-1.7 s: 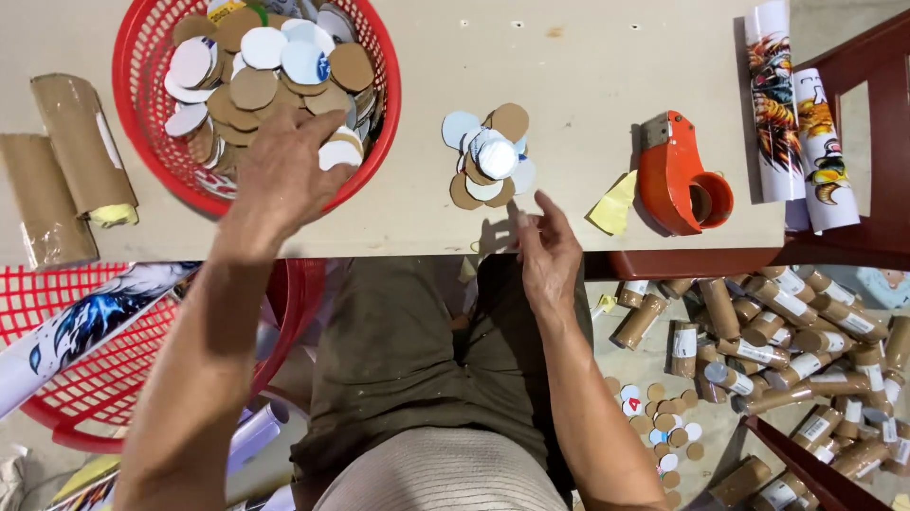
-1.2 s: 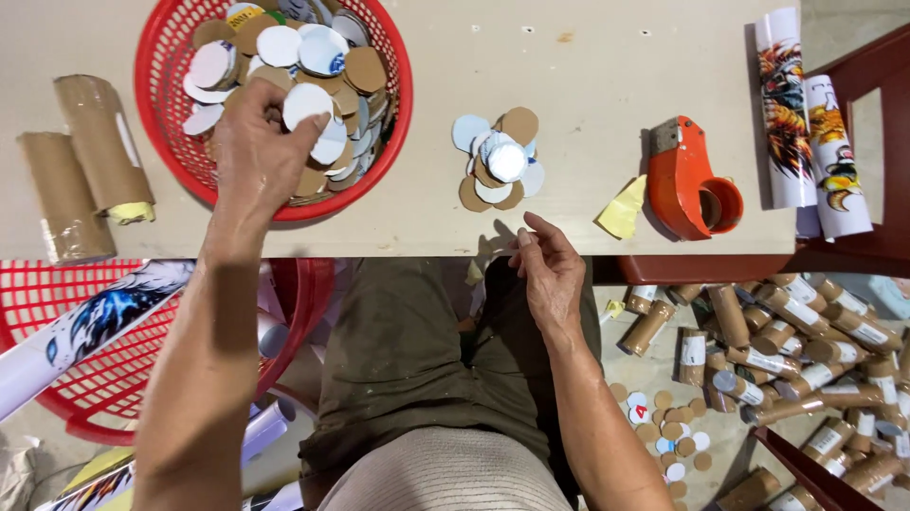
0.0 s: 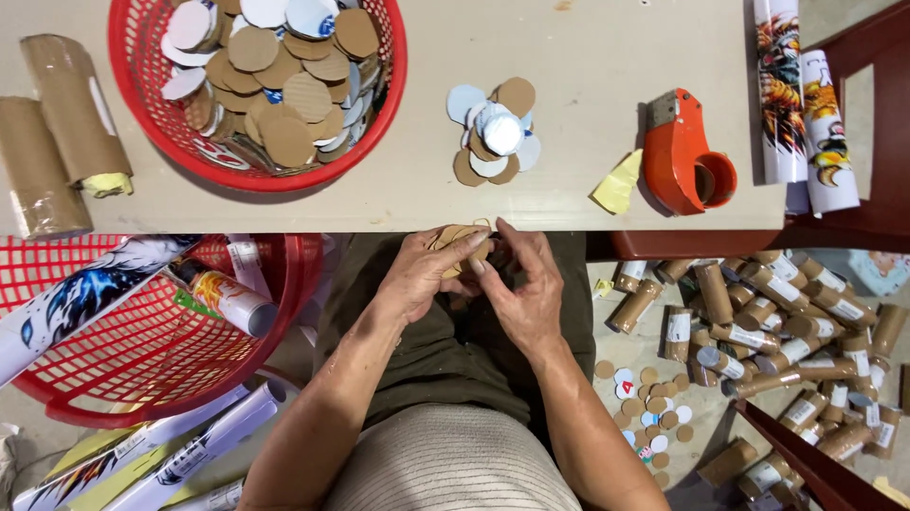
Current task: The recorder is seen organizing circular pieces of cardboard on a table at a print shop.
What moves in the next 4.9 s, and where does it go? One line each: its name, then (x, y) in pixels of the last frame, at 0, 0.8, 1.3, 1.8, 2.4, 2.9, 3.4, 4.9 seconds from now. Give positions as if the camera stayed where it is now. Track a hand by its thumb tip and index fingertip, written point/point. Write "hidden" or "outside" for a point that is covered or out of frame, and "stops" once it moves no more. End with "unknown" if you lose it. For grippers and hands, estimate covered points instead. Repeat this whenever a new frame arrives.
small bunch of cardboard discs: (458, 248) (447, 225) (446, 215) (442, 200) (450, 200) (437, 203) (423, 215) hidden
left hand: (475, 235)/(485, 232) (456, 209)/(465, 218) (446, 203)/(465, 194) (449, 189)/(450, 189) (453, 183)/(460, 194) (451, 187)/(454, 196) (421, 187)/(446, 189) (368, 114)/(323, 46)
right hand: (477, 263)/(497, 223) (522, 165)/(525, 156) (511, 157)/(517, 160) (503, 180)/(514, 163) (476, 199)/(475, 202) (468, 203)/(466, 199) (492, 197)/(492, 194) (515, 166)/(521, 156)

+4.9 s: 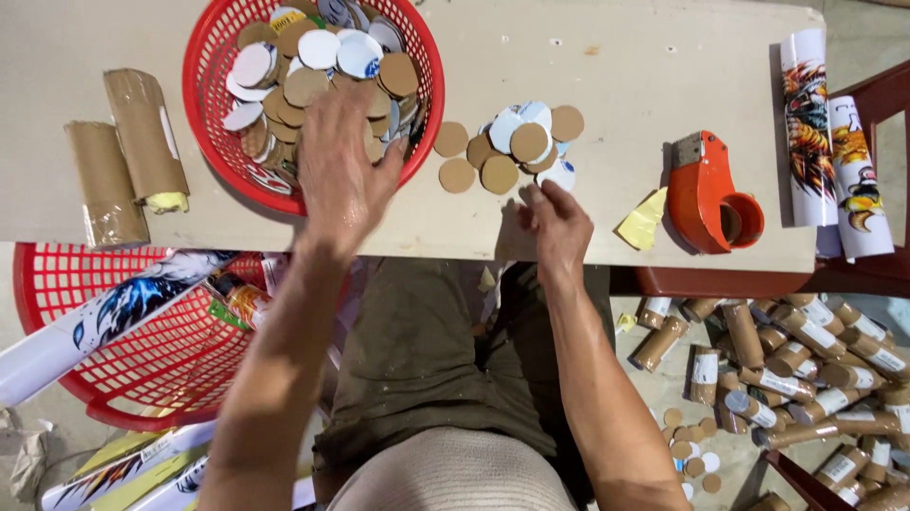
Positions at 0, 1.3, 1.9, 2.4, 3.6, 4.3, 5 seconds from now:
bunch of brown and white cardboard discs: hidden (343, 39) (373, 208) (515, 357) (486, 328) (472, 289) (475, 255)
brown cardboard disc: hidden hidden hidden hidden hidden (548, 222) (514, 179)
left hand: (402, 145)/(366, 86) (333, 66)/(333, 26) (381, 238)/(366, 187) (528, 339)/(535, 329) (480, 308)/(494, 301) (463, 268)/(476, 260) (469, 235)/(481, 230)
right hand: (535, 195)/(541, 186) (541, 216)/(533, 209) (555, 228)/(548, 208) (558, 339)/(541, 317) (532, 334)/(526, 323) (567, 228)/(553, 241) (521, 240)/(511, 246)

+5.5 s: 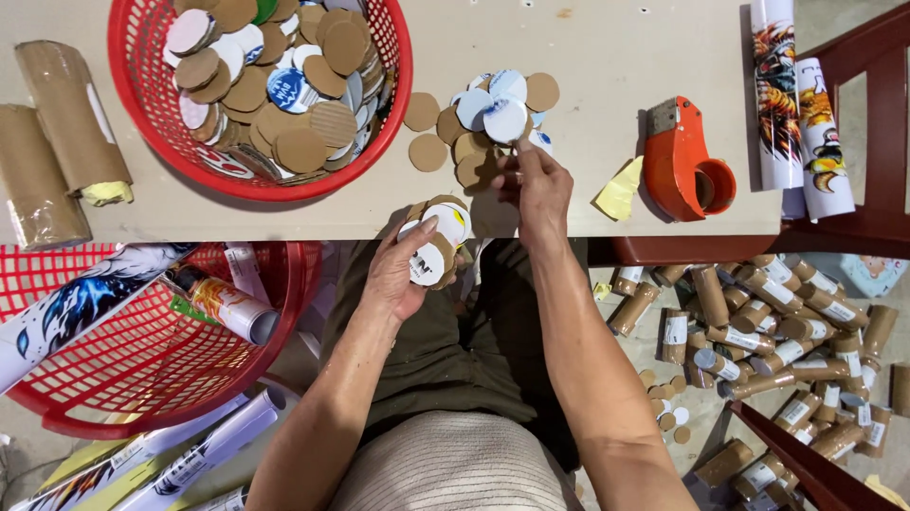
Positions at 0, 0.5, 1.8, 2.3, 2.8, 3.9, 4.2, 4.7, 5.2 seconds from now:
bunch of brown and white cardboard discs: (435, 241) (440, 242) (433, 243) (428, 238) (442, 243) (451, 265) (450, 269) (444, 262) (439, 263)
white and blue cardboard disc: (505, 119) (486, 133) hidden hidden hidden hidden hidden hidden hidden
green, black and yellow disc: hidden hidden (458, 222) (490, 185) (504, 101) hidden hidden hidden hidden
brown cardboard disc: hidden hidden hidden hidden hidden (458, 231) (486, 190) (470, 139) (470, 139)
white cardboard disc: hidden hidden hidden hidden hidden hidden hidden (457, 237) (525, 142)
left hand: (430, 222)/(440, 213) (438, 227)/(446, 216) (424, 225)/(432, 214) (425, 224)/(436, 214) (438, 230)/(439, 218) (464, 260)/(464, 225) (459, 257)/(461, 239) (449, 242)/(451, 230) (442, 236)/(453, 229)
right hand: (528, 141)/(508, 154) (480, 217)/(475, 213) (504, 164)/(490, 171) (512, 185)/(502, 191) (474, 210)/(471, 212) (473, 228)/(472, 231) (505, 187)/(504, 201) (473, 215)/(473, 212) (548, 139)/(541, 140)

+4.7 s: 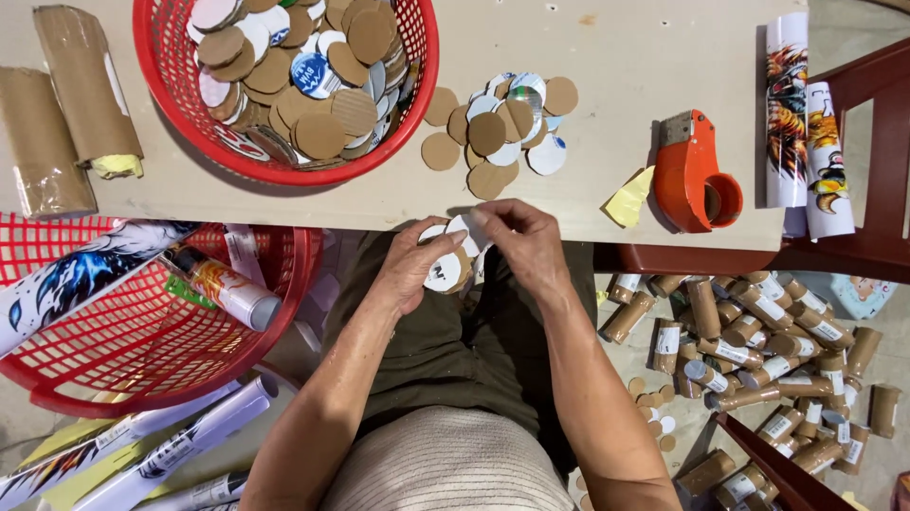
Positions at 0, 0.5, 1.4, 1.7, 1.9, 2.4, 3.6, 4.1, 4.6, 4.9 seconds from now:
bunch of brown and white cardboard discs: (451, 257) (446, 258) (455, 268) (455, 268) (460, 253) (466, 254) stops
white cardboard disc: (468, 233) (543, 142) (535, 108) stops
brown cardboard disc: hidden hidden (529, 196) (552, 152) (552, 152) (552, 152) (552, 152) hidden hidden hidden
white disc with black lettering: hidden hidden hidden hidden (462, 250) (487, 235) (575, 130) stops
brown cardboard disc: hidden hidden hidden hidden hidden hidden (493, 234) (574, 164) (570, 144) (570, 144)
brown cardboard disc: hidden hidden hidden hidden hidden hidden hidden (484, 242) (496, 227) (559, 163)
left hand: (458, 237)/(458, 226) (452, 231)/(462, 224) (461, 240)/(477, 237) (452, 220)/(475, 237) (454, 211)/(473, 223) (470, 238)/(475, 221) (465, 230)/(476, 230) (469, 240)/(470, 229) (464, 218)/(479, 224) (460, 238)/(483, 231)
right hand: (484, 212)/(483, 209) (564, 140)/(555, 141) (546, 199)/(534, 213) (550, 197)/(549, 190) (473, 255)/(490, 231) (497, 235)/(495, 238) (491, 240)/(492, 241) (592, 179)/(572, 191) (502, 226)/(500, 241) (574, 177)/(550, 192)

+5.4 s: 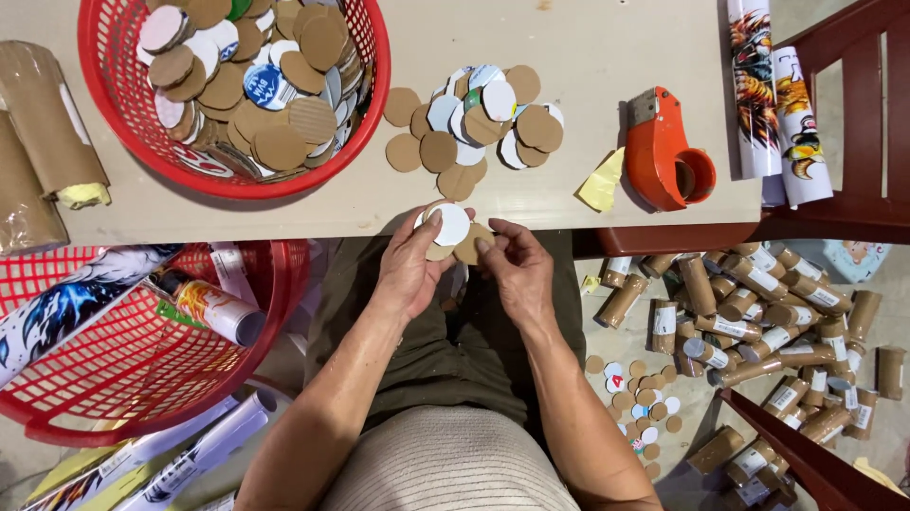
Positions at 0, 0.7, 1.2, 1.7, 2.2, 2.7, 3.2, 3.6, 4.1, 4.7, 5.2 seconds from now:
bunch of brown and white cardboard discs: (446, 230) (454, 237) (438, 232) (443, 241) (430, 237) (451, 256) (532, 117) stops
stack of mostly brown cardboard discs: hidden hidden hidden hidden hidden hidden hidden hidden (304, 77) (281, 100) (487, 256)
white cardboard disc: (448, 223) (466, 243) (520, 124) (520, 124) (520, 124) hidden hidden hidden hidden hidden hidden
brown cardboard disc: hidden hidden (455, 218) (511, 120) (541, 110) (541, 110) (541, 110) hidden hidden hidden hidden
left hand: (433, 215)/(452, 204) (451, 222)/(460, 227) (441, 223)/(448, 225) (435, 230)/(457, 223) (429, 225)/(448, 213) (436, 214)/(462, 254) (425, 228)/(418, 222) (333, 156)/(300, 59) (308, 106)/(305, 76) (273, 62)/(257, 31) (497, 248)/(493, 211)
right hand: (479, 242)/(485, 225) (468, 247)/(468, 245) (522, 161)/(505, 171) (527, 153)/(509, 162) (511, 189)/(506, 166) (468, 240)/(466, 231) (502, 184)/(490, 191) (479, 270)/(480, 241) (480, 274)/(475, 253) (468, 247)/(466, 211) (527, 261)/(530, 230)

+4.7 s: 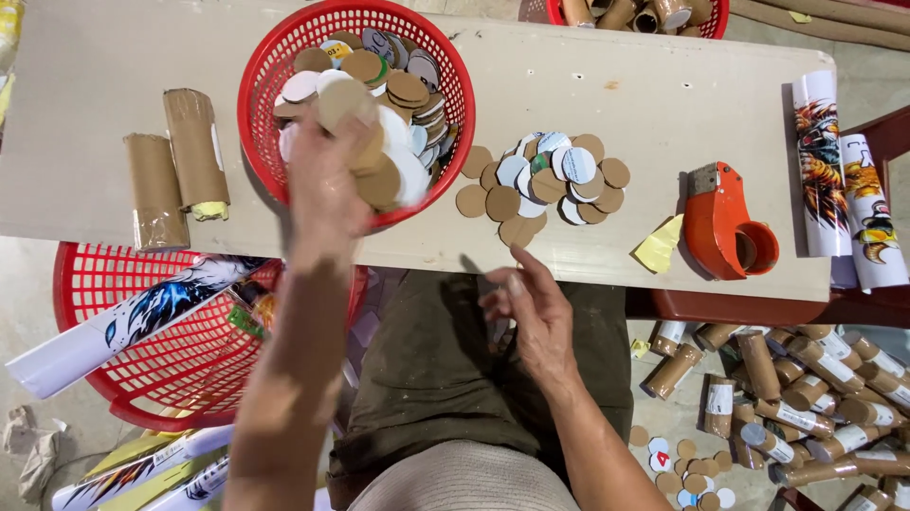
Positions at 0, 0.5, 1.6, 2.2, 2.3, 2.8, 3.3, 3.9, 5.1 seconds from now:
stack of mostly brown cardboard discs: (367, 145) (530, 289) (497, 296) (489, 298) (486, 298) (488, 297) (491, 291) (487, 291) (496, 288)
brown cardboard disc: hidden hidden hidden (511, 308) (517, 303) (588, 205) (568, 184) hidden hidden
brown cardboard disc: hidden hidden hidden hidden hidden hidden (509, 298) (562, 185) (563, 184)
left hand: (366, 115)/(355, 92) (540, 281)/(538, 248) (509, 298)/(500, 276) (497, 289)/(497, 279) (494, 289)/(496, 279) (490, 287)/(494, 278) (498, 289)/(494, 268) (497, 288)/(492, 273) (493, 273)/(503, 271)
right hand: (512, 279)/(512, 247) (567, 296)/(572, 269) (506, 317)/(515, 288) (515, 310)/(516, 309) (522, 306)/(514, 309) (603, 220)/(582, 223) (510, 303)/(512, 308) (581, 202)/(558, 209) (583, 211)/(564, 221)

